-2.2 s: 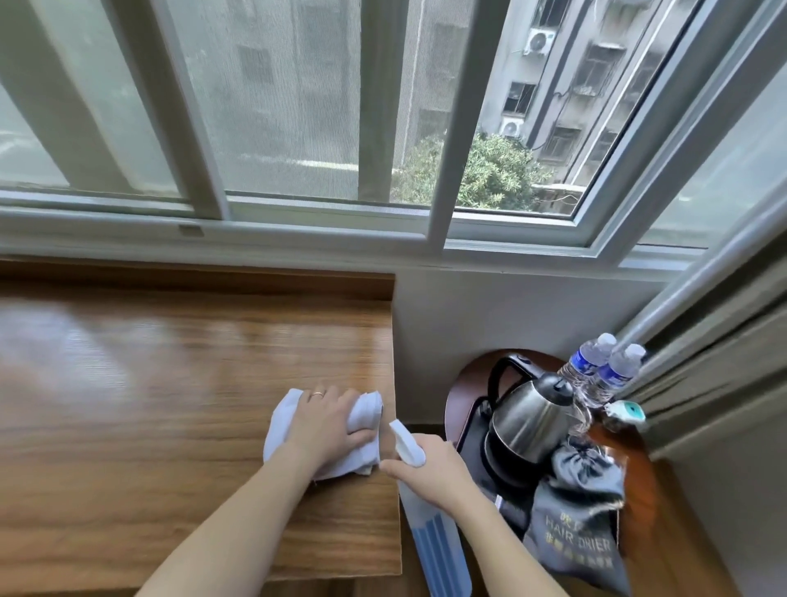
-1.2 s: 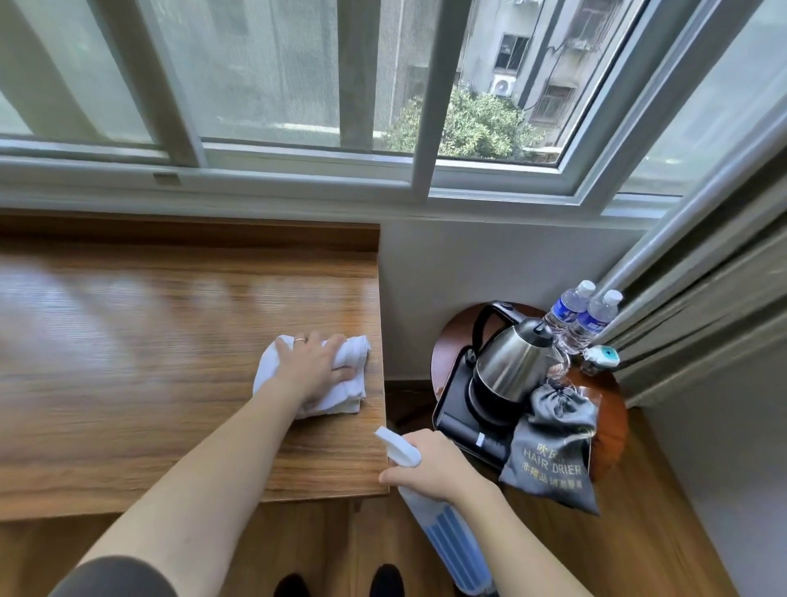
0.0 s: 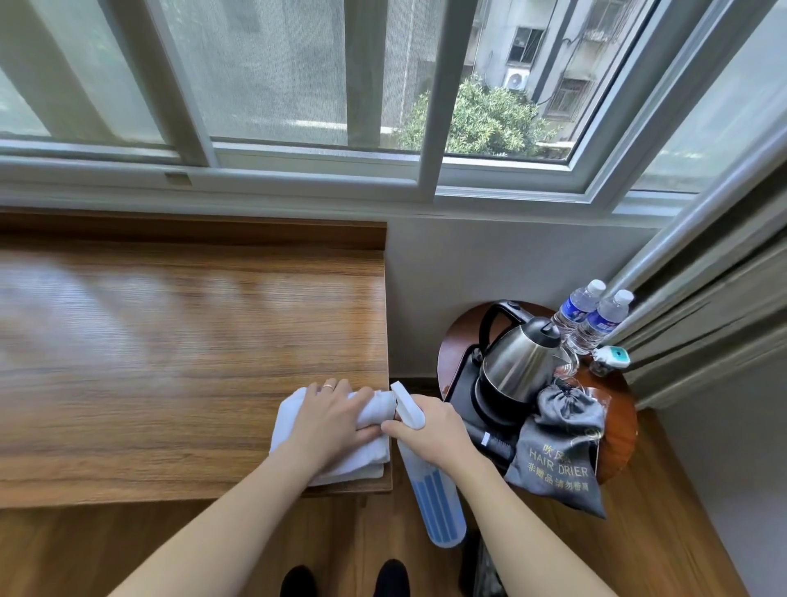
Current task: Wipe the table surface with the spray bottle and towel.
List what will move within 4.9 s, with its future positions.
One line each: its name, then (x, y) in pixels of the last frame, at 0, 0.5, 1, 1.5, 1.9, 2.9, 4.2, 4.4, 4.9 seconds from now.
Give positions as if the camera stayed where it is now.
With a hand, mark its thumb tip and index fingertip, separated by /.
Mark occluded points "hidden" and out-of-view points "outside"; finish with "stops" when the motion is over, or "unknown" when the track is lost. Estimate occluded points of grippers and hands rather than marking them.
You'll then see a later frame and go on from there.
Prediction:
white folded towel: (332, 436) (335, 440) (337, 461) (340, 418) (338, 472) (345, 385) (339, 316) (337, 303) (331, 303)
spray bottle: (427, 474) (433, 489) (433, 485) (439, 478) (443, 451) (426, 393) (431, 341) (429, 333) (448, 294)
left hand: (382, 426)/(361, 404) (385, 431)/(361, 410) (385, 444)/(359, 430) (386, 402)/(361, 388) (391, 462)/(368, 438) (385, 366)/(363, 356) (378, 289)/(355, 284) (377, 277)/(354, 271) (438, 300)/(437, 270)
right hand: (385, 422)/(406, 426) (391, 436)/(414, 441) (389, 432)/(411, 436) (394, 424)/(420, 429) (394, 401)/(419, 405) (390, 347)/(410, 354) (399, 306)/(417, 312) (398, 299)/(416, 307) (434, 259)/(446, 262)

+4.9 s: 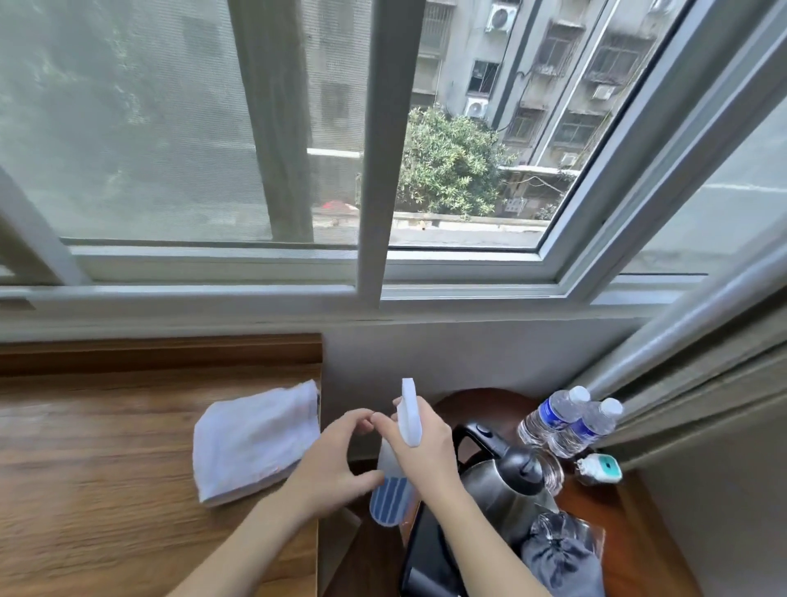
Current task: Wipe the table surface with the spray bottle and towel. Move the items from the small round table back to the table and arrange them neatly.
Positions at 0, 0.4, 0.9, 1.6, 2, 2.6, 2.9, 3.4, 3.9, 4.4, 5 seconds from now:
white folded towel: (255, 441) (255, 441) (255, 441) (255, 441) (255, 441) (255, 441) (255, 441) (276, 446) (220, 415) (26, 424) outside
spray bottle: (395, 462) (453, 387) (499, 354) (502, 387) (502, 391) (492, 393) stops
left hand: (381, 473)/(380, 421) (454, 413)/(458, 369) (498, 373)/(497, 341) (500, 406)/(493, 383) (495, 410)/(489, 374) (374, 385)/(360, 349) (226, 397)/(219, 381) (232, 411)/(212, 414) (177, 392)/(152, 380) outside outside
right hand: (373, 414)/(391, 411) (432, 365)/(455, 348) (483, 360)/(502, 333) (488, 405)/(504, 382) (491, 414)/(506, 383) (396, 363)/(397, 336) (288, 380)/(290, 371) (277, 390)/(280, 386) (229, 393)/(232, 352) (40, 405)/(59, 381) outside

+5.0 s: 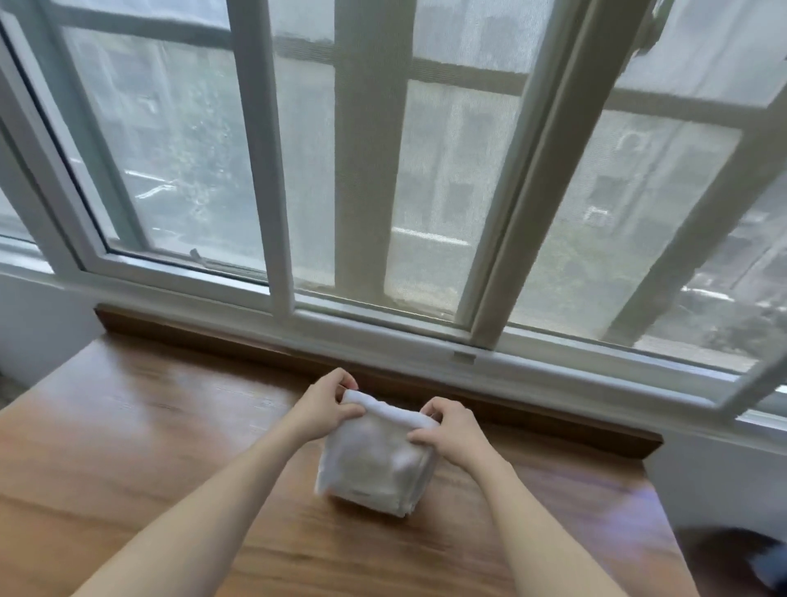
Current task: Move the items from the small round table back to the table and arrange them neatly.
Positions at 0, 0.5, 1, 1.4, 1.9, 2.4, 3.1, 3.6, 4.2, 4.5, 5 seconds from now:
white folded towel: (378, 454) (365, 453) (364, 446) (368, 444) (367, 439) (366, 438) (378, 435) stops
left hand: (363, 410)/(353, 394) (347, 396)/(338, 387) (350, 390)/(335, 382) (359, 426)/(354, 403) (366, 461)/(354, 393) (366, 461)/(354, 393) (429, 444)/(425, 414) (623, 544)/(594, 492) outside outside outside
right hand: (408, 437)/(420, 426) (394, 408)/(396, 404) (392, 401)/(395, 392) (379, 423)/(389, 402) (357, 433)/(386, 399) (354, 436)/(388, 401) (434, 440)/(458, 418) (606, 529)/(637, 511) outside outside outside

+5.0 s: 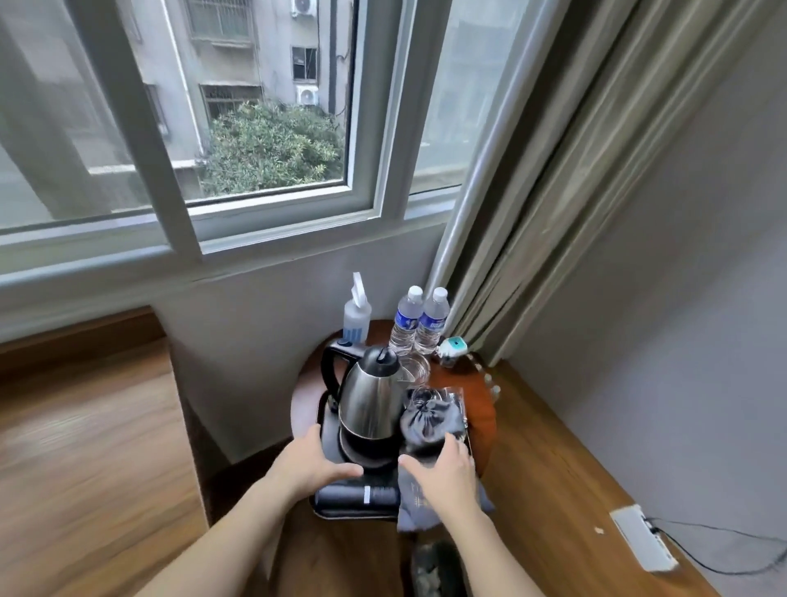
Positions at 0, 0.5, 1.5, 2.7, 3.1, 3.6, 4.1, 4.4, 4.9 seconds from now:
black tray: (387, 455) (387, 455) (388, 457) (334, 403) (195, 435) outside outside outside hidden
steel electric kettle: (373, 394) (373, 394) (374, 392) (291, 314) (94, 333) outside outside hidden hidden
grey hair dryer bag: (433, 455) (433, 455) (431, 464) (387, 399) (265, 416) outside outside outside hidden
clear drinking glass: (451, 400) (451, 400) (450, 400) (408, 318) (283, 308) outside outside outside hidden
clear drinking glass: hidden (427, 399) (424, 397) (371, 316) (225, 314) outside outside outside hidden
left hand: (369, 469)/(330, 431) (388, 463)/(340, 450) (374, 459)/(320, 424) (306, 401)/(222, 374) (138, 449)/(12, 432) outside unknown
right hand: (402, 451)/(451, 430) (439, 454)/(482, 441) (426, 451)/(463, 442) (389, 378)/(425, 370) (251, 394)/(318, 361) outside outside outside unknown

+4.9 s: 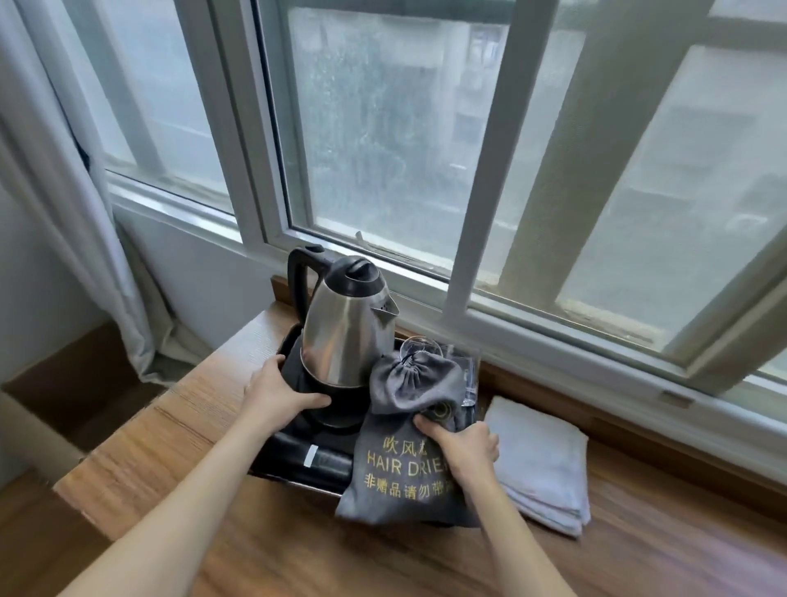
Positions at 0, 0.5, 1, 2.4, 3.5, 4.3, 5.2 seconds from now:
black tray: (362, 428) (308, 385) (287, 374) (293, 374) (286, 378) stops
steel electric kettle: (347, 326) (308, 296) (288, 293) (303, 305) (291, 295) (286, 304) (281, 311)
grey hair dryer bag: (407, 438) (346, 398) (322, 387) (329, 400) (327, 411) stops
clear drinking glass: (460, 370) (410, 349) (387, 342) (393, 357) stops
clear drinking glass: (421, 351) (372, 325) (350, 318) (359, 334) hidden (344, 326) (344, 326)
left hand: (333, 401)/(283, 356) (283, 357)/(252, 318) (266, 347)/(240, 312) (271, 361)/(256, 323) (279, 320)/(277, 271) (273, 332)/(276, 280) (269, 345)/(263, 284)
right hand: (408, 412)/(460, 428) (347, 373)/(401, 397) (322, 365)/(378, 386) (317, 360)/(376, 398) (275, 295)/(337, 276) (261, 321)/(312, 292) (268, 340)/(316, 302)

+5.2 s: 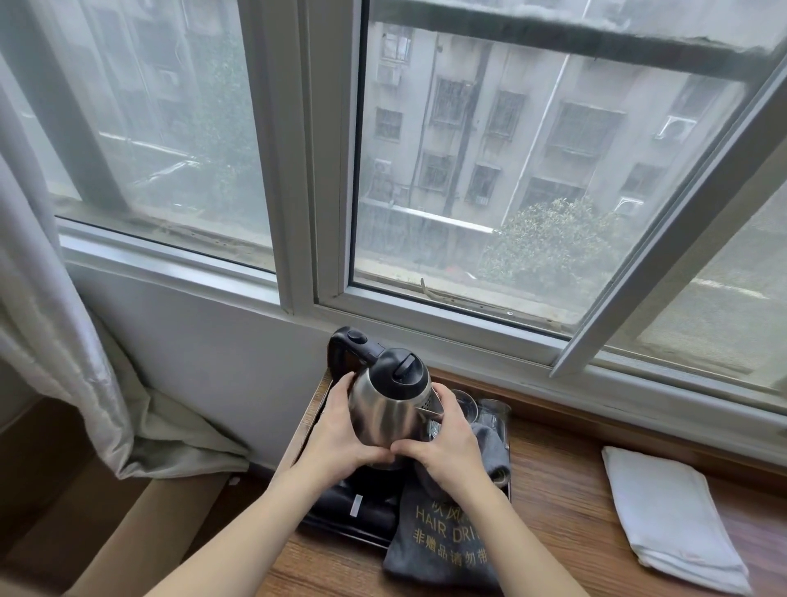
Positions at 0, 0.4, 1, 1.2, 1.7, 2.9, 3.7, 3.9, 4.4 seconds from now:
clear drinking glass: (493, 418) (493, 418) (493, 418) (493, 418) (493, 418) (508, 429) (502, 422) (498, 420) (490, 423)
clear drinking glass: (460, 407) (460, 407) (460, 407) (460, 407) (460, 407) hidden (477, 409) (473, 408) (465, 411)
left hand: (399, 457)/(353, 370) (402, 465)/(353, 378) (397, 452)/(356, 378) (428, 407)/(405, 367) (522, 418)/(527, 390) (528, 427)/(500, 391) (506, 417)/(486, 382) (496, 415)/(480, 384) (484, 427)/(468, 382)
right hand: (391, 449)/(427, 384) (394, 453)/(427, 388) (425, 442)/(451, 388) (470, 419)/(487, 385) (515, 443)/(527, 422) (500, 450)/(514, 404) (507, 433)/(503, 399) (506, 430)/(501, 399) (497, 432)/(493, 407)

